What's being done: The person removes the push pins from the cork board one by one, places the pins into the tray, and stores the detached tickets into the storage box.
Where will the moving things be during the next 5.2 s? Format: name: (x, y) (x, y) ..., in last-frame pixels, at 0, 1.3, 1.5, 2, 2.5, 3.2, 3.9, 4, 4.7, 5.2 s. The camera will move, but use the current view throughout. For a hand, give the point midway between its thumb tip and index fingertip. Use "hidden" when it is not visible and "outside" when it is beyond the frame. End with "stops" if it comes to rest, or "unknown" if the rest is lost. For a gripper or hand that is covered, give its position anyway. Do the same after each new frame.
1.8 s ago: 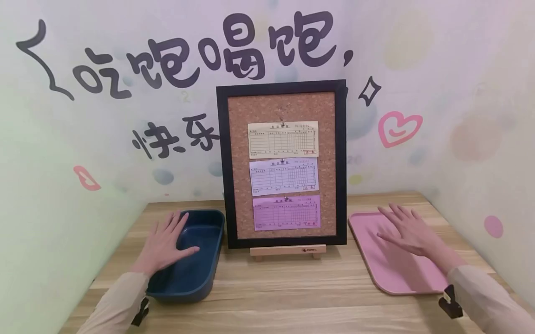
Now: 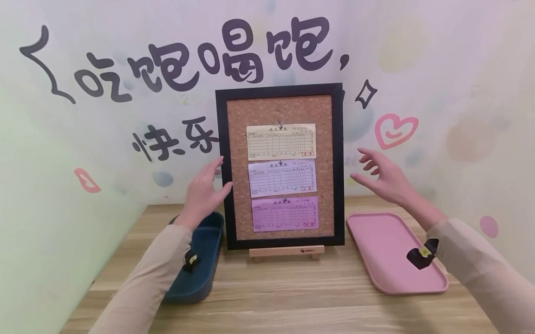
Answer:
left hand: (227, 170) (245, 141) (247, 141) (247, 140) (245, 138) (252, 147) (254, 153) stops
right hand: (354, 163) (305, 135) (303, 133) (295, 130) (290, 129) (283, 128) stops

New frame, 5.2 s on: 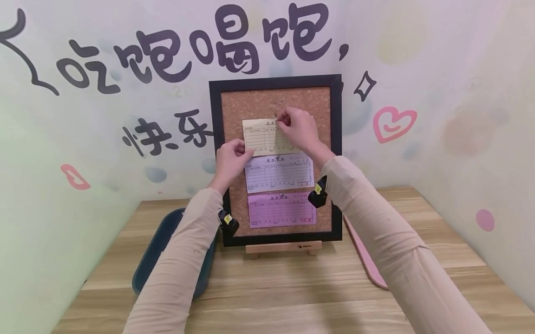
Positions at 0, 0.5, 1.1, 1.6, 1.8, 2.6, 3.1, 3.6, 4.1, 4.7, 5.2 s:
yellow paper ticket: (278, 136) (278, 136) (279, 136) (277, 137) (274, 137) (253, 145) (242, 160) (206, 196) (168, 218) (162, 229) (167, 234)
small metal push pin: (278, 120) (277, 120) (275, 122) (277, 125) (279, 129) (304, 156) (331, 174) (351, 201) (371, 217) (376, 232) (374, 238)
left hand: (250, 149) (250, 150) (250, 151) (247, 152) (244, 152) (225, 163) (211, 179) (177, 219) (146, 244) (140, 251) (146, 253)
right hand: (278, 121) (278, 123) (276, 123) (278, 129) (280, 133) (305, 159) (329, 179) (351, 204) (371, 220) (376, 235) (374, 240)

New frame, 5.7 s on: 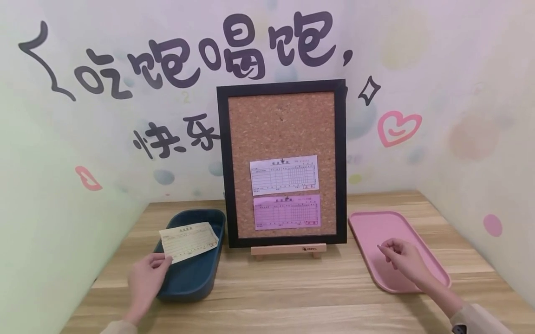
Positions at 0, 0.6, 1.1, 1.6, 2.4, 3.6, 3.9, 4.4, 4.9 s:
yellow paper ticket: (190, 241) (193, 247) (194, 251) (199, 256) (201, 256) (200, 250) stops
small metal push pin: (379, 246) (379, 249) (382, 253) (382, 261) stops
left hand: (169, 256) (183, 262) (186, 263) (185, 264) (185, 260) (204, 233) (222, 212) (243, 193) (251, 190)
right hand: (379, 247) (380, 251) (383, 255) (382, 264) (383, 266) (381, 239) (367, 215) (332, 184) (310, 166)

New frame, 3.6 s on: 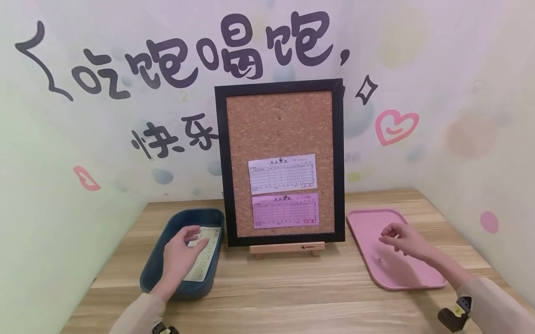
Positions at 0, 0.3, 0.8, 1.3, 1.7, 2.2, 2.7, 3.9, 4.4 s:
left hand: (203, 233) (221, 212) (242, 192) (250, 190) (250, 188) (249, 188) (252, 189) stops
right hand: (379, 237) (365, 213) (330, 182) (308, 165) (297, 162) (287, 163) (286, 163) (281, 159) (281, 159)

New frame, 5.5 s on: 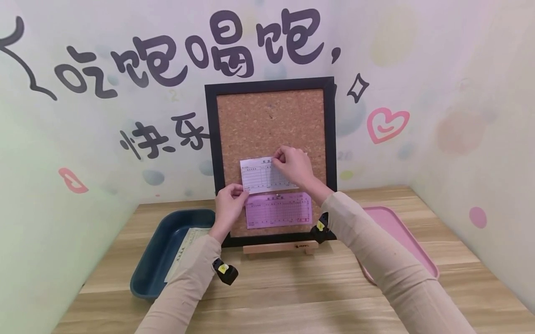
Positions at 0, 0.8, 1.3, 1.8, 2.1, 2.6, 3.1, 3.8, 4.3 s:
white paper ticket: (274, 174) (275, 174) (275, 174) (274, 174) (272, 174) (259, 173) (240, 178) (192, 206) (169, 221)
small metal push pin: (273, 160) (273, 160) (273, 159) (273, 160) (274, 161) (280, 165) (299, 171) (339, 196) (360, 218)
left hand: (246, 191) (248, 191) (248, 192) (248, 193) (246, 193) (233, 194) (214, 201) (166, 233) (146, 249)
right hand: (274, 160) (273, 159) (273, 160) (273, 161) (274, 162) (280, 167) (300, 174) (339, 199) (359, 220)

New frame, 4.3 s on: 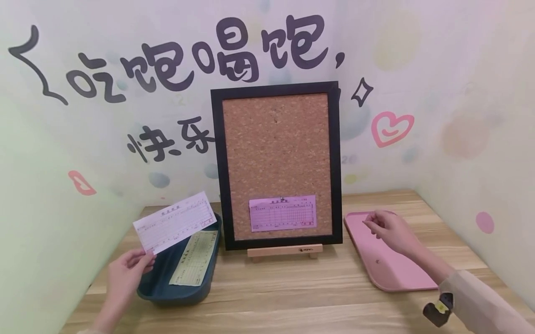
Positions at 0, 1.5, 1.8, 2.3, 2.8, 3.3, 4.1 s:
white paper ticket: (175, 223) (186, 243) (188, 251) (191, 253) (191, 253) (192, 253) (192, 259)
small metal push pin: (364, 222) (385, 257) (388, 260) (388, 265) stops
left hand: (151, 251) (166, 262) (171, 266) (176, 268) (178, 271) stops
right hand: (363, 224) (386, 258) (388, 260) (389, 266) stops

